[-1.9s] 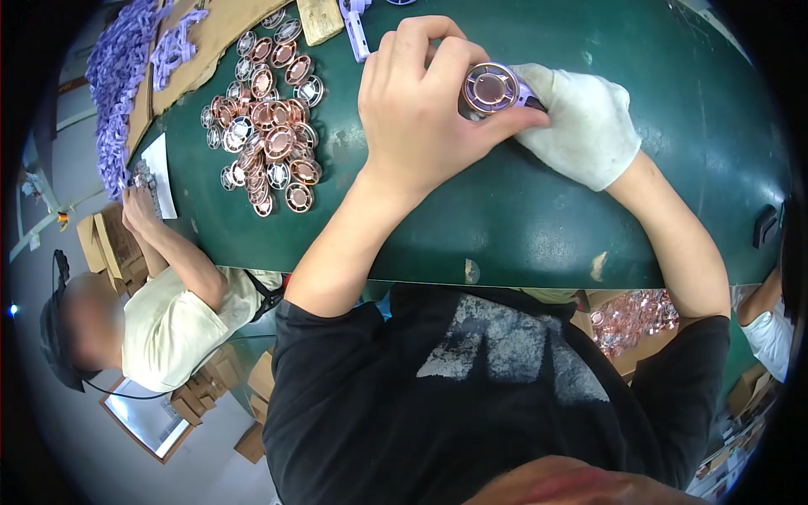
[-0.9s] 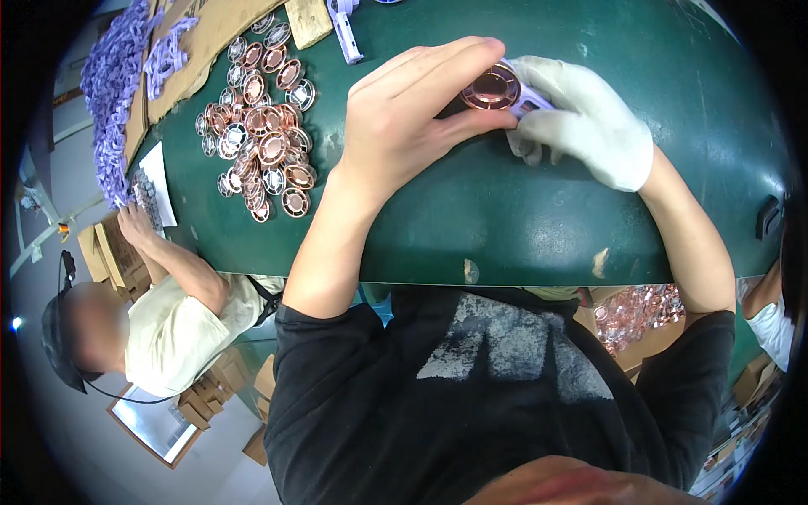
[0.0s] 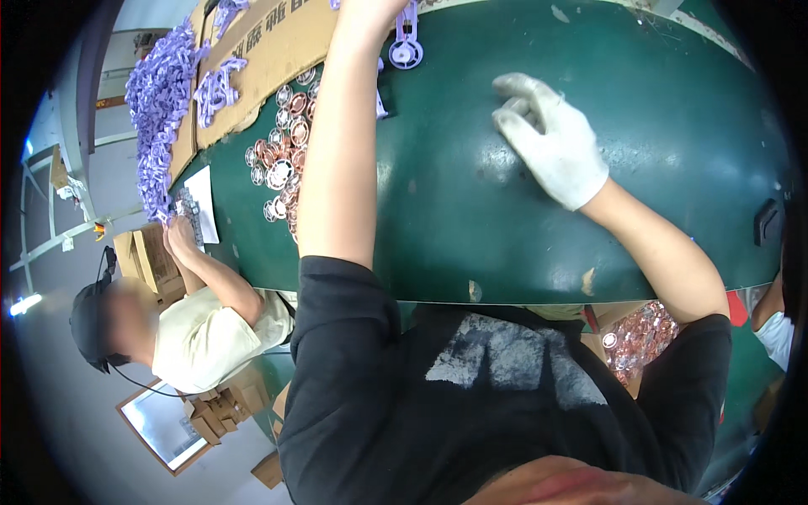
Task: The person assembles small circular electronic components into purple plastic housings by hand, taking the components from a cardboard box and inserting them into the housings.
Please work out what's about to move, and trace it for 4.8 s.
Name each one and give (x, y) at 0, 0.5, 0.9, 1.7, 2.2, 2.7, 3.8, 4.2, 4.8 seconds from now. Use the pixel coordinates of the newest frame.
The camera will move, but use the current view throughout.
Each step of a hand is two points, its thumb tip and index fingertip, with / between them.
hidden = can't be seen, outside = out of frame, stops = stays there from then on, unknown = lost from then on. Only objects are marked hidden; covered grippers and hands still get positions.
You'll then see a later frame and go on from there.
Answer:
purple plastic fan housing: (405, 40) (488, 78) (480, 145) (512, 141) (495, 142) (501, 149) hidden hidden hidden
rose-gold round grille: hidden hidden hidden (483, 133) (485, 159) (491, 157) hidden hidden hidden
rose-gold round grille: hidden hidden hidden (342, 134) (342, 134) (342, 134) (342, 134) (357, 124) (478, 131)
left hand: outside (490, 92)/(485, 73) (351, 125)/(317, 114) (499, 158)/(491, 110) (500, 174)/(492, 119) (508, 162)/(515, 134) (504, 145)/(495, 99) (370, 128)/(346, 105) (487, 158)/(478, 106)
right hand: (500, 117)/(500, 85) (528, 113)/(493, 77) (500, 156)/(494, 123) (505, 148)/(507, 113) (488, 159)/(490, 155) (484, 170)/(488, 149) (501, 139)/(507, 99) (497, 138)/(510, 113) (508, 138)/(515, 124)

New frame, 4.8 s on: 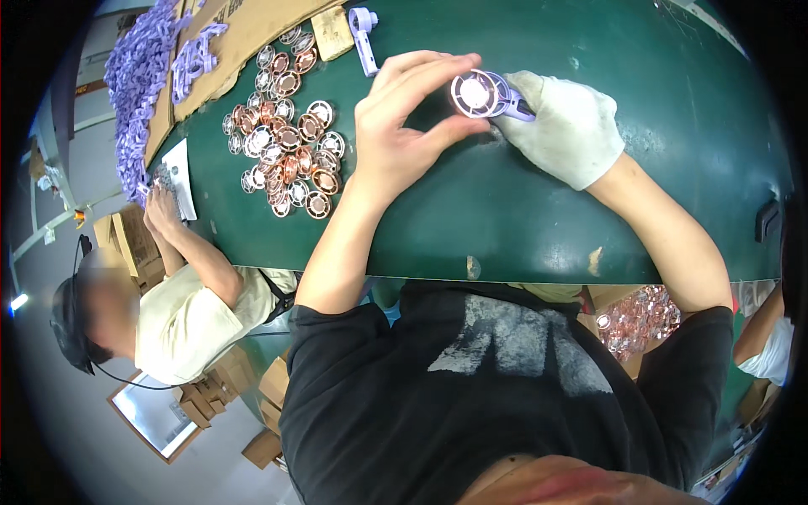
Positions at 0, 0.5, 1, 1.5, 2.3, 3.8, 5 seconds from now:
purple plastic fan housing: (510, 101) (513, 110) (502, 106) outside hidden hidden hidden
rose-gold round grille: (475, 93) (486, 100) (489, 112) outside hidden hidden hidden
purple plastic fan housing: (364, 38) (364, 38) (364, 38) (364, 38) (483, 102) (516, 88) (511, 103)
left hand: (483, 125)/(473, 65) (491, 131)/(484, 71) (494, 122)/(496, 74) outside (483, 92)/(454, 69) (485, 103)/(479, 49) (512, 108)/(519, 86)
right hand: (505, 104)/(513, 89) (503, 107)/(505, 90) (478, 131)/(493, 124) (501, 65)/(509, 33) (491, 112)/(491, 70) (519, 83)/(512, 46) (503, 127)/(508, 105)

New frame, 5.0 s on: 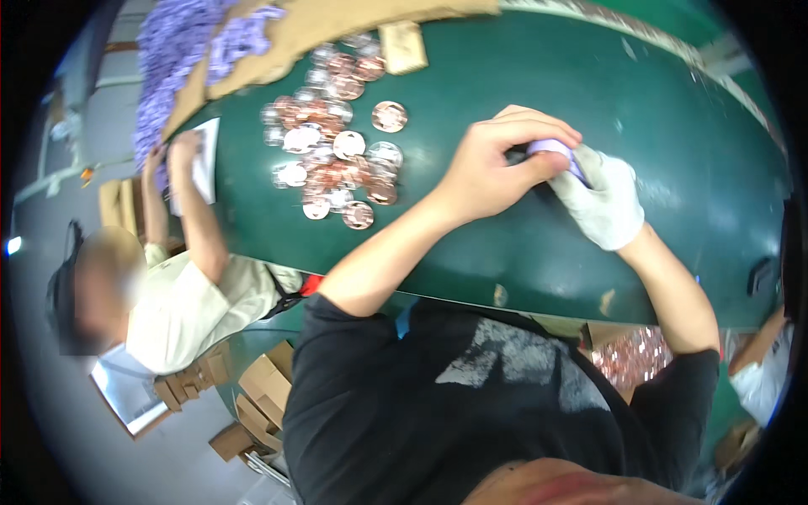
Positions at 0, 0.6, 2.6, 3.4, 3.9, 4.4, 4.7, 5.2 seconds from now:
purple plastic fan housing: (559, 154) outside hidden hidden hidden hidden hidden hidden
bunch of purple fan housings: hidden hidden (278, 1) outside outside (282, 0) outside hidden
left hand: (561, 160)/(569, 141) outside outside outside outside outside outside (335, 21)/(305, 26)
right hand: (546, 174)/(551, 153) (577, 139)/(567, 121) (591, 193)/(586, 185) (583, 198)/(581, 189) (583, 187)/(576, 172) (575, 166)/(568, 157) (573, 155)/(566, 143) (567, 136)/(561, 126)

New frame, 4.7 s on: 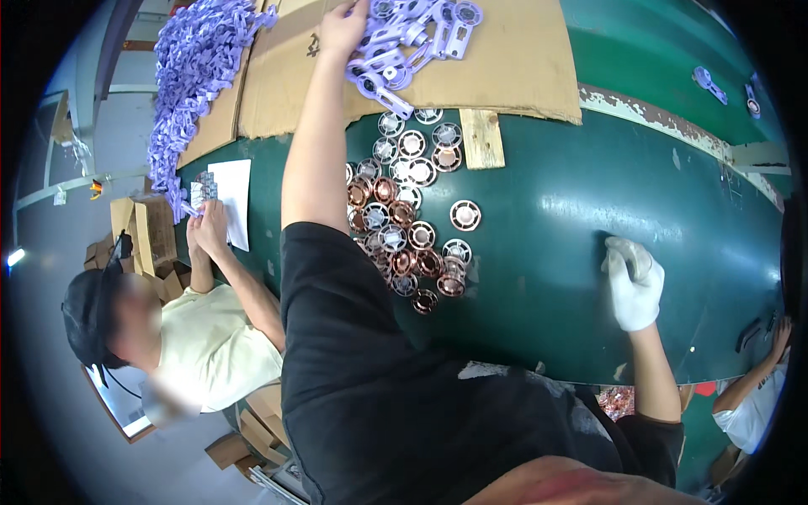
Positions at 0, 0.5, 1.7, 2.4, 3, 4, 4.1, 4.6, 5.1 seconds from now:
purple plastic fan housing: hidden (398, 85) (623, 230) (611, 269) (611, 283) hidden hidden hidden hidden
rose-gold round grille: hidden hidden (512, 249) (599, 271) (592, 282) hidden hidden hidden hidden
purple plastic fan housing: hidden hidden hidden hidden hidden hidden hidden (442, 101) (620, 237)
rose-gold round grille: hidden hidden hidden (544, 282) (544, 282) (544, 282) (544, 282) (544, 282) (529, 257)
left hand: (364, 2)/(358, 4) (402, 73)/(364, 68) (525, 255)/(511, 218) (587, 283)/(599, 281) (592, 305)/(607, 273) (578, 100)/(566, 96) (518, 49)/(498, 28) (440, 79)/(424, 59) (518, 256)/(536, 226)
right hand: (615, 253)/(611, 242) (613, 235)/(608, 223) (604, 249)/(616, 219) (598, 273)/(607, 254) (580, 298)/(579, 290) (604, 259)/(613, 223) (603, 261)/(610, 227) (601, 258)/(608, 225) (621, 250)/(630, 225)

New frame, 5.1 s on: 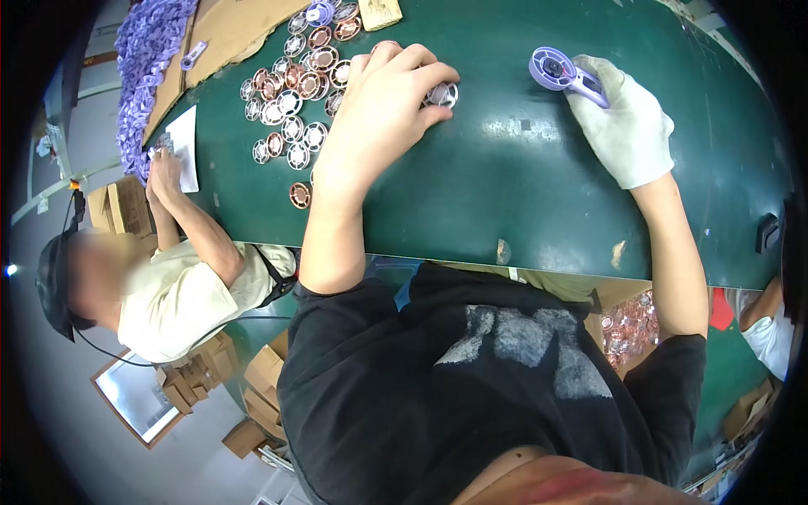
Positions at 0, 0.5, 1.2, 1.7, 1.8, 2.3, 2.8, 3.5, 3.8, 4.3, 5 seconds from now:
purple plastic fan housing: (567, 76) (558, 115) (566, 128) (550, 112) (547, 114) hidden hidden hidden hidden hidden hidden
rose-gold round grille: (442, 95) (527, 104) (540, 109) (541, 115) (538, 117) hidden hidden hidden hidden hidden hidden
purple plastic fan housing: (319, 11) (319, 11) (319, 11) (319, 11) (319, 11) (326, 4) outside (571, 84) (559, 99) (571, 119) (570, 98)
rose-gold round grille: (438, 69) (438, 69) (438, 69) (438, 69) (438, 69) (438, 69) (438, 69) (438, 71) (503, 91) (543, 102) (552, 108)
left hand: (444, 116)/(454, 75) (535, 116)/(547, 100) (533, 136)/(551, 83) (546, 128)/(552, 86) (545, 124)/(554, 88) outside (331, 3)/(309, 4) (449, 85)/(441, 50) (505, 117)/(519, 67) (536, 130)/(551, 79) (553, 137)/(563, 72)
right hand: (572, 87)/(576, 63) (544, 118)/(550, 86) (543, 130)/(545, 101) (529, 133)/(532, 110) (526, 135)/(533, 111) (558, 87)/(558, 60) (558, 84)/(552, 61) (557, 96)/(568, 61) (558, 110)/(562, 85) (551, 122)/(557, 101) (535, 122)/(524, 110)

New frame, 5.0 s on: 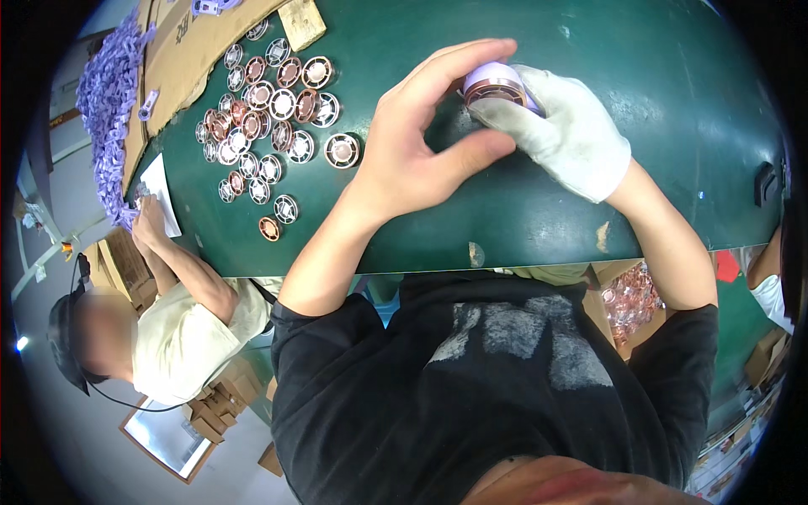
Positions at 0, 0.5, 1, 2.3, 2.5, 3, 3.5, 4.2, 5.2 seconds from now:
purple plastic fan housing: (508, 81) outside hidden hidden hidden hidden hidden hidden hidden
rose-gold round grille: (471, 86) (471, 86) (471, 86) (495, 71) (493, 77) (492, 82) hidden hidden hidden
purple plastic fan housing: hidden hidden hidden (529, 86) (526, 89) (507, 75) hidden hidden hidden
left hand: (503, 127)/(501, 49) outside outside (497, 100)/(506, 38) (497, 100)/(510, 43) (502, 100)/(505, 48) outside outside (472, 132)/(462, 107)
right hand: (479, 114)/(469, 101) (503, 52)/(514, 25) (502, 64)/(500, 41) (514, 100)/(516, 86) (514, 102)/(512, 85) (479, 100)/(484, 90) (506, 52)/(508, 32) (511, 58)/(507, 36) (476, 124)/(473, 67)

